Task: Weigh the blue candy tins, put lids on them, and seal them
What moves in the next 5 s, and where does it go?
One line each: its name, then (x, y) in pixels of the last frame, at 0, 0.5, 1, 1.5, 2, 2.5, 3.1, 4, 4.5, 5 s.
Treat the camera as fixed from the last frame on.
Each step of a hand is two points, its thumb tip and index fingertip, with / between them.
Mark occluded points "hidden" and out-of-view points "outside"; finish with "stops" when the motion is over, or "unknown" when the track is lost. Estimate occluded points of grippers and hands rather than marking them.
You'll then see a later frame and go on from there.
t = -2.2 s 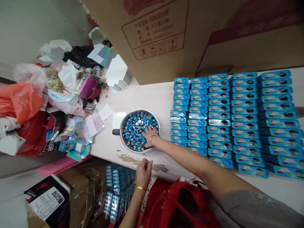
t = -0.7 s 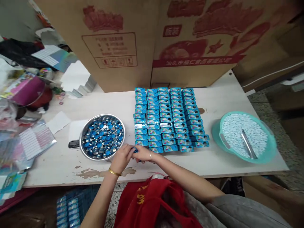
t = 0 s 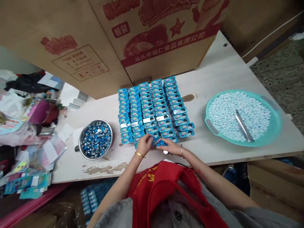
handful of blue metal lids: (161, 144) (171, 145) (166, 141) (164, 140) (168, 138) (167, 137) (164, 134) (163, 129) (161, 125) (160, 124)
left hand: (152, 138)/(154, 138) (157, 137)/(155, 140) (156, 134)/(152, 136) (155, 129)/(155, 131) (156, 128)/(151, 129) (153, 123)/(153, 124) (161, 125)/(160, 125) (152, 117)/(149, 119) (153, 113)/(154, 115) (152, 112)/(148, 114)
right hand: (157, 148)/(156, 144) (166, 146)/(165, 145) (161, 143)/(160, 143) (158, 140)/(158, 140) (165, 133)/(161, 134) (163, 126)/(162, 133) (161, 124)/(160, 131) (161, 118)/(157, 124) (161, 116)/(158, 120) (160, 112)/(158, 120)

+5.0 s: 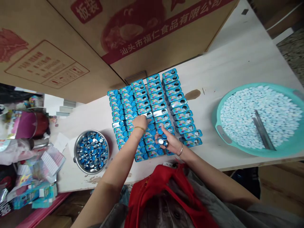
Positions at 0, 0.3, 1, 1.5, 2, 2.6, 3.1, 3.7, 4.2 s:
handful of blue metal lids: (162, 139) (161, 138) (162, 134) (158, 128) (160, 125) (158, 119) (160, 111) (156, 109) (155, 111)
left hand: (151, 119)/(146, 121) (160, 129)/(159, 127) (150, 114)/(148, 115) (147, 110)/(146, 111) (151, 110)/(149, 110) (146, 103)/(141, 105) (155, 113)/(153, 107) (157, 102)/(152, 101) (142, 97)/(140, 98)
right hand: (161, 124)/(158, 133) (159, 122)/(155, 131) (163, 117)/(154, 125) (156, 119)/(153, 121) (158, 117)/(156, 117) (155, 114)/(151, 110) (159, 106)/(156, 101) (154, 100)/(152, 97) (153, 101)/(151, 102)

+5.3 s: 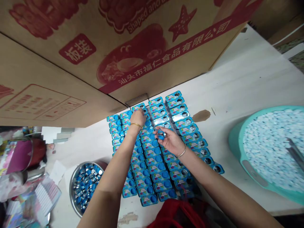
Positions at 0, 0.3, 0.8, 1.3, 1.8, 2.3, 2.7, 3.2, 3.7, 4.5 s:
handful of blue metal lids: (161, 134) (163, 134) (161, 135) (157, 134) (159, 130) (156, 127) (159, 125) (161, 129) (166, 126) (167, 117)
left hand: (145, 117)/(144, 116) (144, 117)/(145, 116) (149, 118)/(146, 118) (145, 116)/(145, 118) (145, 112)/(140, 114) (141, 111)/(143, 112) (141, 108)/(139, 107) (147, 108)/(144, 105) (154, 103)/(154, 103) (169, 116)/(164, 117)
right hand: (160, 128)/(158, 128) (163, 125)/(160, 129) (160, 124)/(155, 126) (155, 126)/(153, 129) (159, 123)/(157, 126) (155, 120)/(155, 122) (152, 124)/(154, 124) (158, 118)/(155, 122) (163, 116)/(158, 118) (163, 120)/(163, 103)

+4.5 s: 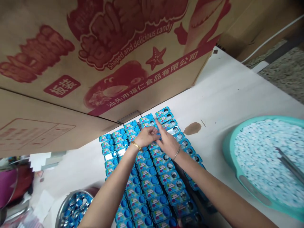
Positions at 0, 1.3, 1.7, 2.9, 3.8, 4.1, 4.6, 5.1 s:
handful of blue metal lids: hidden hidden hidden (86, 225) outside outside (198, 197) (189, 169)
right hand: (156, 139)/(154, 122) (172, 127)/(164, 129) (170, 139)/(165, 141) outside outside outside (188, 188)/(189, 184) (176, 172)/(187, 172)

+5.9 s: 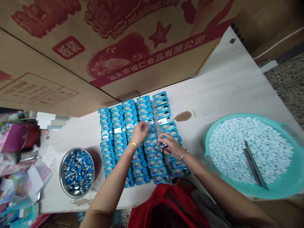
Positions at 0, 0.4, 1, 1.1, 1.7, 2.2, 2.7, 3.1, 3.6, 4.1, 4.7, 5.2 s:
handful of blue metal lids: (163, 146) (165, 140) (163, 141) (164, 141) (164, 142) (170, 150) (167, 151) (170, 153) (173, 152) (169, 164) (181, 171) (187, 188)
left hand: (152, 127)/(150, 128) (151, 122)/(146, 124) (151, 131)/(152, 131) (150, 129)/(151, 128) (159, 134)/(156, 135) (152, 134)/(150, 136) (162, 142)/(161, 142) (156, 144)/(157, 144) (157, 147)/(159, 146) (157, 150)/(160, 150) (164, 153)/(165, 150) (172, 167)/(171, 161)
right hand: (157, 139)/(159, 141) (157, 142)/(163, 143) (156, 142)/(160, 143) (156, 141)/(160, 143) (158, 143)/(158, 130) (165, 142)/(162, 140) (165, 140)/(163, 135) (165, 142)/(167, 147) (164, 148)/(167, 154) (162, 155)/(164, 158) (179, 161)/(176, 164) (181, 188)/(184, 194)

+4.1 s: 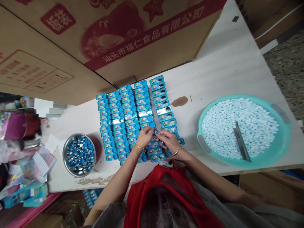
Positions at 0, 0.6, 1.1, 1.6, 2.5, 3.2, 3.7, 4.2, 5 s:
handful of blue metal lids: (162, 142) (173, 147) (178, 161) (181, 163) (169, 146) (166, 149) (162, 152) (165, 149) (174, 163)
left hand: (152, 131)/(154, 131) (159, 134)/(160, 132) (166, 148)/(166, 142) unknown
right hand: (156, 134)/(158, 137) (171, 138)/(169, 142) (173, 161)/(175, 167) (175, 161)/(176, 166) (163, 149)/(165, 146) (161, 152)/(162, 148) (159, 155)/(159, 150) (162, 152)/(161, 146) (171, 149)/(164, 153)

